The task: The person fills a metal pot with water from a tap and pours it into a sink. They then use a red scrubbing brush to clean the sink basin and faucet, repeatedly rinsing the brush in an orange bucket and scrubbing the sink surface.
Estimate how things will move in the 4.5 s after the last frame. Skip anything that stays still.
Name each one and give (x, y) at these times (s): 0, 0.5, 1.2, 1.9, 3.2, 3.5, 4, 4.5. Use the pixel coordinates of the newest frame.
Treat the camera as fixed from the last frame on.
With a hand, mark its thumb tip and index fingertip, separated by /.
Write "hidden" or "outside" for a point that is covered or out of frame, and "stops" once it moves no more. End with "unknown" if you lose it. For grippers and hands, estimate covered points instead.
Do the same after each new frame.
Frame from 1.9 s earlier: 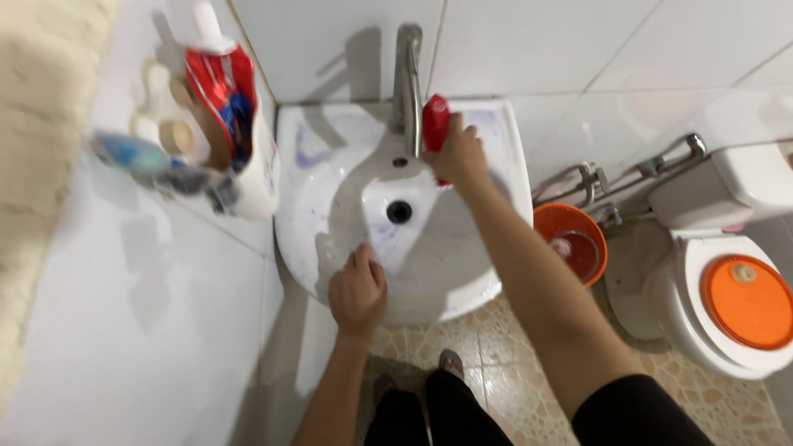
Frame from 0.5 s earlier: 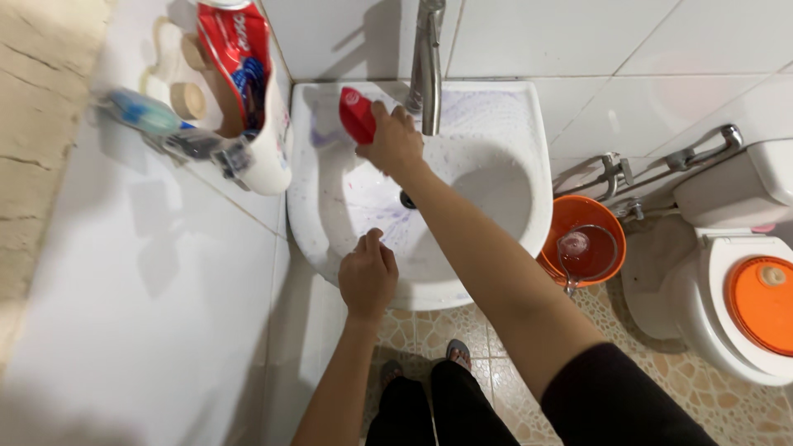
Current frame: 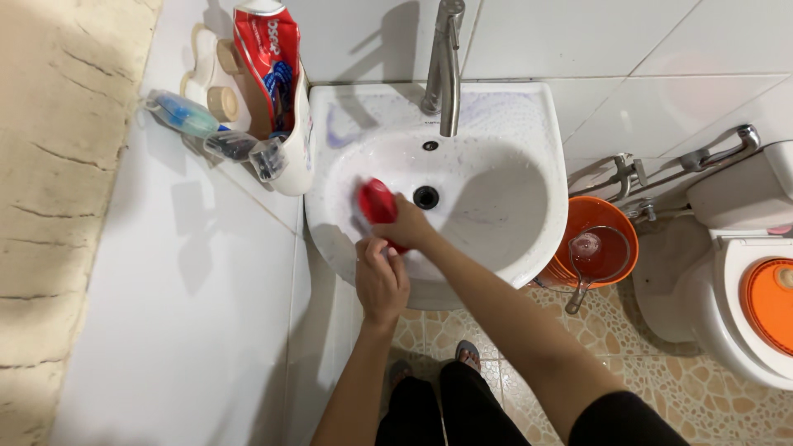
red scrubbing brush: (382, 213) (387, 217) (377, 210) (431, 241) (515, 199) (493, 220) (480, 224) (449, 216)
left hand: (392, 249)/(383, 239) (363, 233)/(357, 223) stops
right hand: (377, 231)/(394, 207) (376, 211)/(380, 212) (366, 217)/(391, 206) (420, 256)/(426, 228) (514, 225)/(505, 197) (505, 243)/(498, 220) (487, 245)/(483, 223) (443, 236)/(454, 199)

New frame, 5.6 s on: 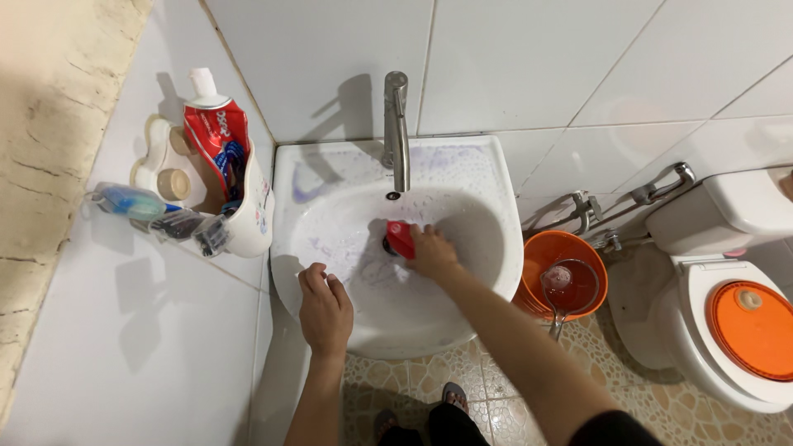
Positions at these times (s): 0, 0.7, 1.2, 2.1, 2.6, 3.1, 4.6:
red scrubbing brush: (405, 243) (395, 249) (359, 275) (481, 259) (429, 342) (522, 209) (518, 208)
left hand: (331, 276)/(322, 267) (333, 277)/(324, 269) (331, 279)/(322, 270) (326, 279)/(319, 271) (325, 278)/(317, 269) (325, 280)/(318, 272) (518, 232)/(505, 209)
right hand: (404, 266)/(415, 227) (391, 270)/(402, 227) (356, 292)/(365, 265) (492, 289)/(482, 240) (438, 378)/(446, 326) (514, 230)/(535, 200) (516, 207)/(508, 207)

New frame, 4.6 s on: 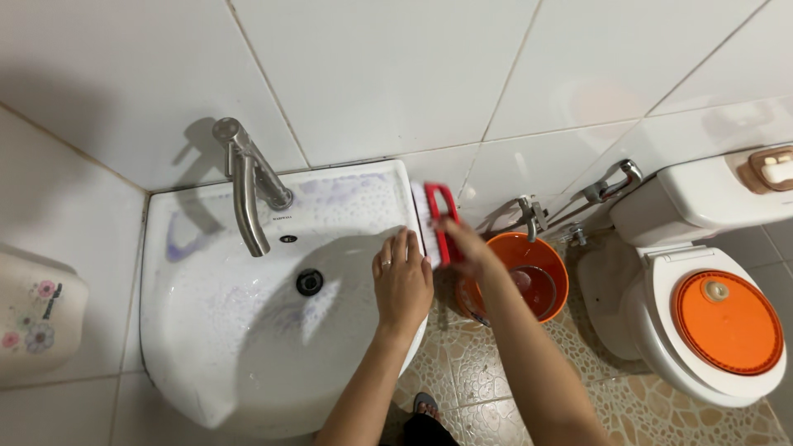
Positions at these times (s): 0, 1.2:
red scrubbing brush: (440, 223) (445, 243)
right hand: (435, 224)/(432, 221) (444, 248)/(442, 236)

